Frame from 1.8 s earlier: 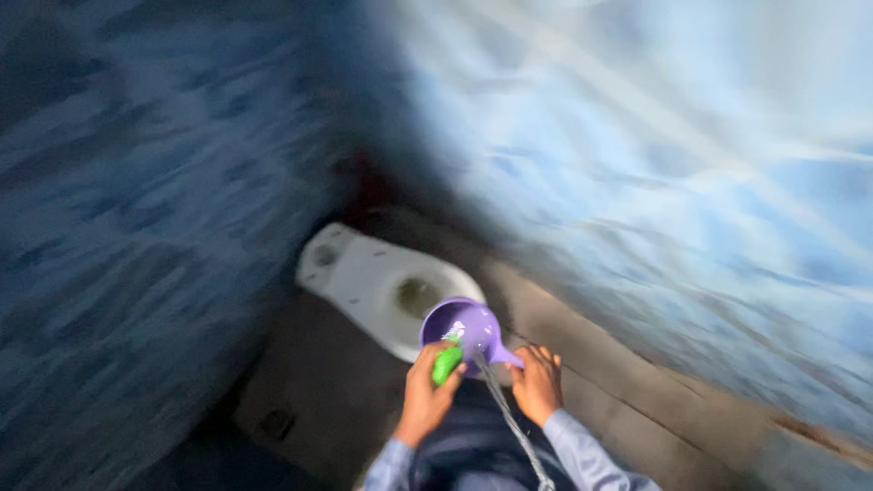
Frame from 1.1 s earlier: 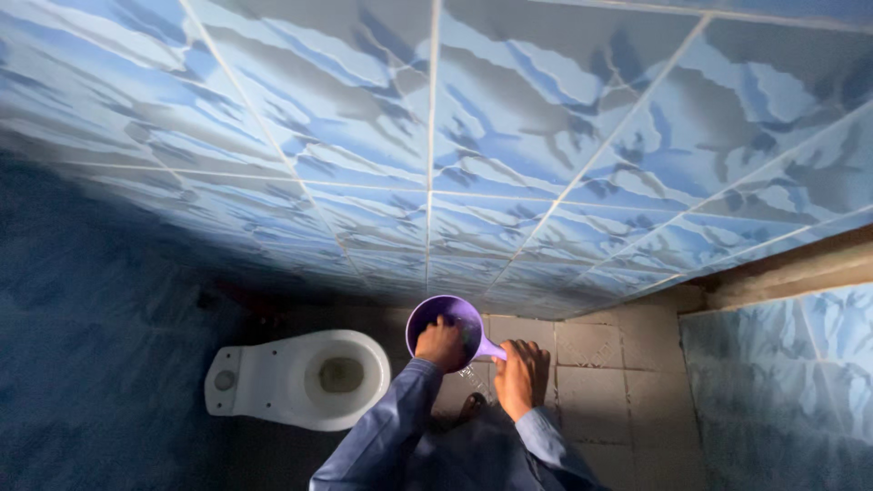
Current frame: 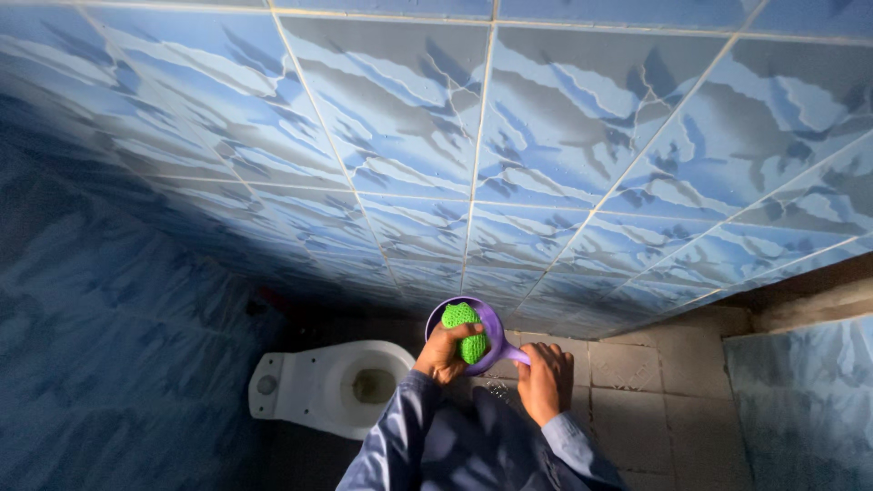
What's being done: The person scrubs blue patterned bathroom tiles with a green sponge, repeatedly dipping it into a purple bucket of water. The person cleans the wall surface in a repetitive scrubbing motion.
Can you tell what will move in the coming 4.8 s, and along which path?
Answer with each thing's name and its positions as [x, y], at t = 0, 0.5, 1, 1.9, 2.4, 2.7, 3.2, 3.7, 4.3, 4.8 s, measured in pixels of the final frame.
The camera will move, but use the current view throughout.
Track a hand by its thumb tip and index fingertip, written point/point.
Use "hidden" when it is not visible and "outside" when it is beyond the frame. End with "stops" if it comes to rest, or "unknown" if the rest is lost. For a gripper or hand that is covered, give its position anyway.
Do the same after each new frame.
green mesh sponge: [465, 333] [463, 305] [490, 289] [344, 309] [281, 416] [293, 401] [295, 371] [306, 406] [283, 389] [149, 336]
purple plastic water dipper: [468, 336] [468, 339] [463, 334] [381, 339] [281, 385] [282, 369] [276, 342] [205, 399] hidden hidden
left hand: [481, 326]/[477, 314] [475, 290]/[474, 299] [489, 254]/[495, 289] [368, 310]/[339, 304] [289, 405]/[283, 399] [286, 384]/[290, 385] [296, 371]/[309, 376] [283, 382]/[306, 391] [265, 382]/[272, 363] [67, 330]/[128, 306]
right hand: [518, 361]/[520, 354] [514, 354]/[518, 349] [512, 357]/[518, 347] [442, 351]/[446, 343] [325, 376]/[319, 354] [343, 401]/[342, 384] [393, 401]/[393, 383] [316, 399]/[323, 387] [289, 371]/[297, 359] [160, 301]/[176, 258]

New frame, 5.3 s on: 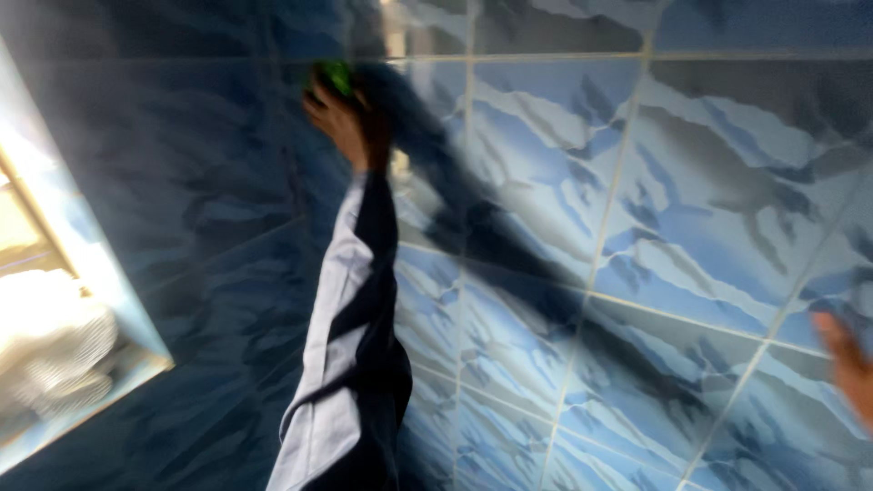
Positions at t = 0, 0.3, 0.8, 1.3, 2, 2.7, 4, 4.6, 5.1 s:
green mesh sponge: [334, 78] [361, 74] [692, 58] outside [836, 141] [365, 86] outside [695, 206] [392, 135]
left hand: [356, 84]/[315, 69] [385, 77]/[361, 56] [704, 98]/[695, 35] outside [818, 196]/[852, 133] [380, 95]/[362, 71] outside [685, 240]/[709, 194] [411, 151]/[393, 123]
right hand: [783, 337]/[833, 292] [851, 350]/outside [789, 316]/[869, 245] outside [789, 330]/[844, 260] [704, 337]/[745, 255] outside [712, 344]/[754, 279] [673, 353]/[719, 284]

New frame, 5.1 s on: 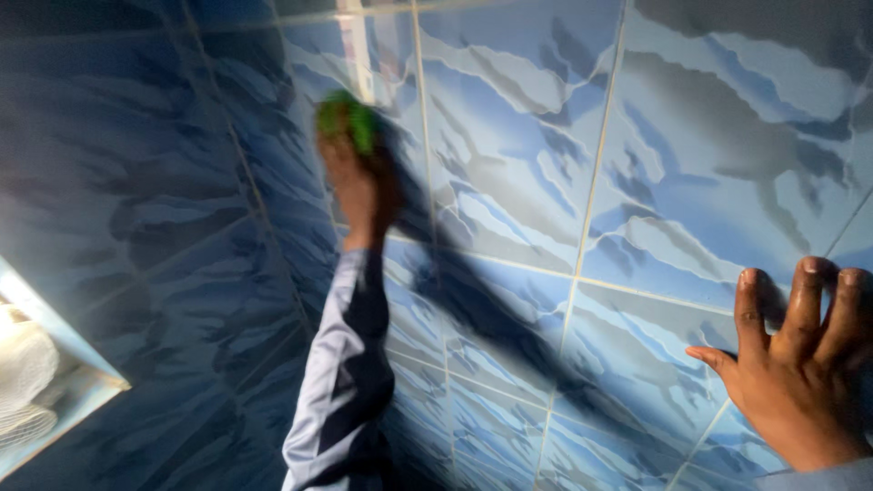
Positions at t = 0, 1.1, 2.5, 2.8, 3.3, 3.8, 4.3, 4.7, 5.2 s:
green mesh sponge: [348, 121] outside [411, 217] [342, 245] [592, 281] outside outside [646, 330] [385, 261]
left hand: [373, 140]/[348, 107] outside [419, 245]/[401, 205] [362, 257]/[328, 236] [627, 300]/[585, 265] outside outside [633, 358]/[652, 318] [404, 273]/[377, 249]
right hand: [686, 359]/[741, 284] outside [644, 391]/[686, 332] [632, 394]/[674, 334] [681, 450]/[729, 377] outside outside [699, 432]/[747, 384] [654, 421]/[679, 378]

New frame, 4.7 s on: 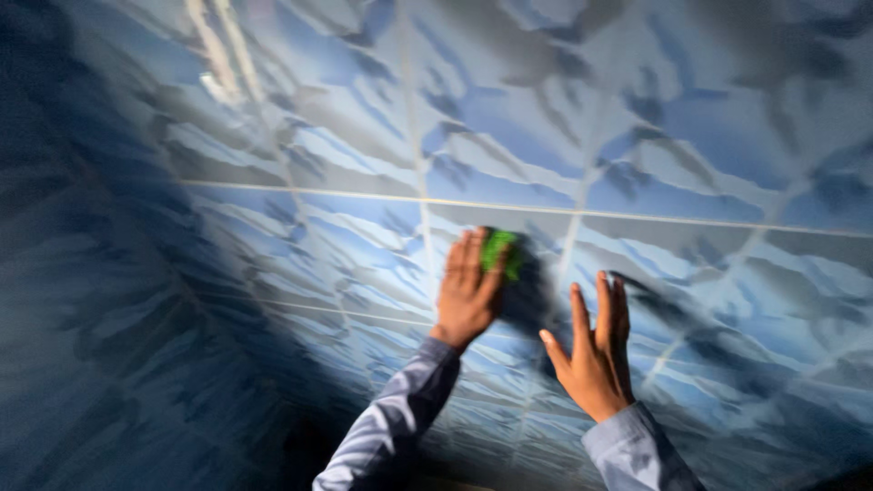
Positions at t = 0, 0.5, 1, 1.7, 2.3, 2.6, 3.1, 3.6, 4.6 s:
green mesh sponge: [499, 254] [234, 228] [309, 269] [699, 284] [680, 320] [524, 289] [305, 268] [273, 300] [699, 313]
left hand: [493, 281]/[502, 243] [261, 238]/[221, 217] [331, 272]/[295, 263] [698, 322]/[713, 281] [670, 354]/[692, 328] [518, 315]/[531, 279] [330, 287]/[293, 257] [286, 290]/[260, 293] [712, 338]/[711, 301]
right hand: [545, 333]/[574, 286] [514, 331]/[527, 291] [508, 343]/[517, 292] [692, 402]/[724, 353] [664, 393]/[699, 349] [549, 353]/[572, 303] [485, 350]/[509, 300] [482, 362]/[504, 310] [700, 418]/[710, 392]

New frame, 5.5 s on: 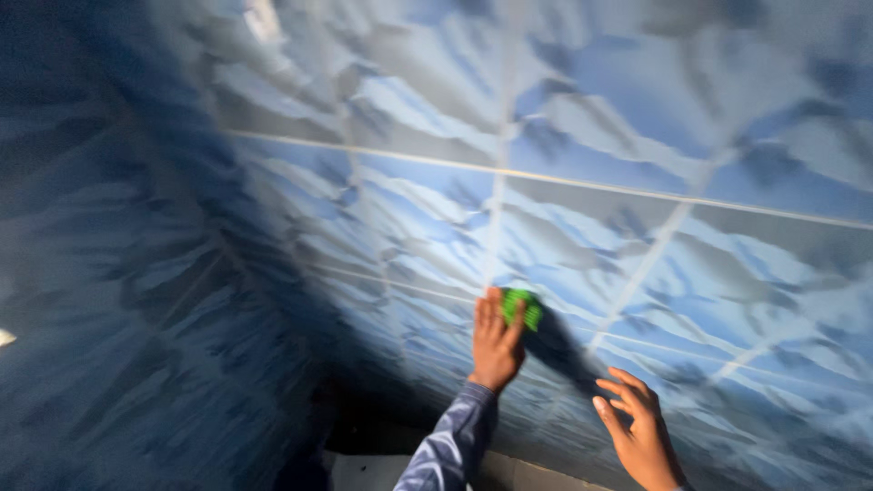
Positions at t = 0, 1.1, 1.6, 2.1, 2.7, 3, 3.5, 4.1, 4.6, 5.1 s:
green mesh sponge: [520, 308] outside outside outside outside outside outside outside outside outside
left hand: [513, 336]/[520, 297] outside outside outside outside outside outside outside outside outside
right hand: [599, 403]/[600, 384] [599, 271]/[642, 213] [755, 120]/outside outside outside outside [842, 140]/outside [676, 172]/[782, 29] [618, 173]/[684, 45] [792, 283]/outside

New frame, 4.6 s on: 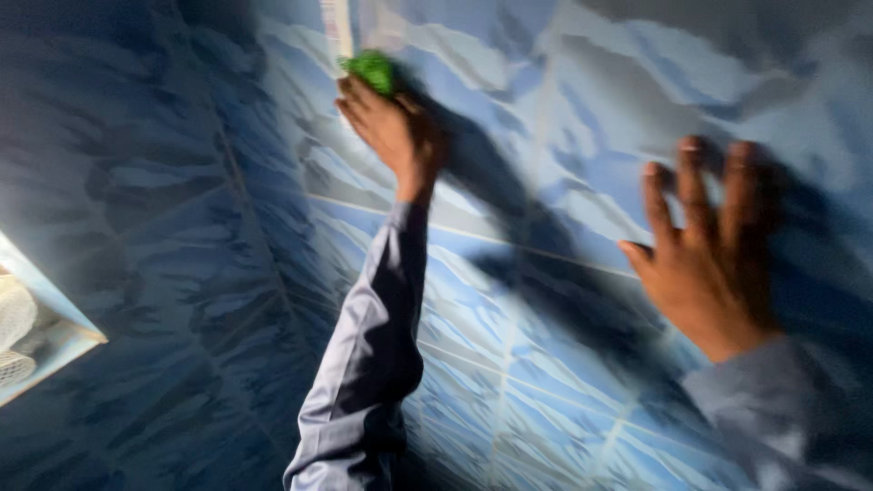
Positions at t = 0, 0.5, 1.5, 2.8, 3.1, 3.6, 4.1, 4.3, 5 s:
green mesh sponge: [370, 74] [829, 85] [854, 197] [446, 168] [617, 183] outside outside [744, 253] [341, 171]
left hand: [398, 90]/[350, 72] [825, 131]/[815, 45] [808, 222]/[862, 173] [475, 184]/[427, 156] [634, 209]/[599, 159] outside outside [712, 277]/[751, 234] [360, 192]/[325, 157]
right hand: [621, 253]/[650, 176] [755, 337]/[804, 266] [788, 319]/[833, 282] [604, 303]/[622, 232] [657, 361]/[686, 284] outside outside [755, 355]/[808, 313] [583, 334]/[605, 275]

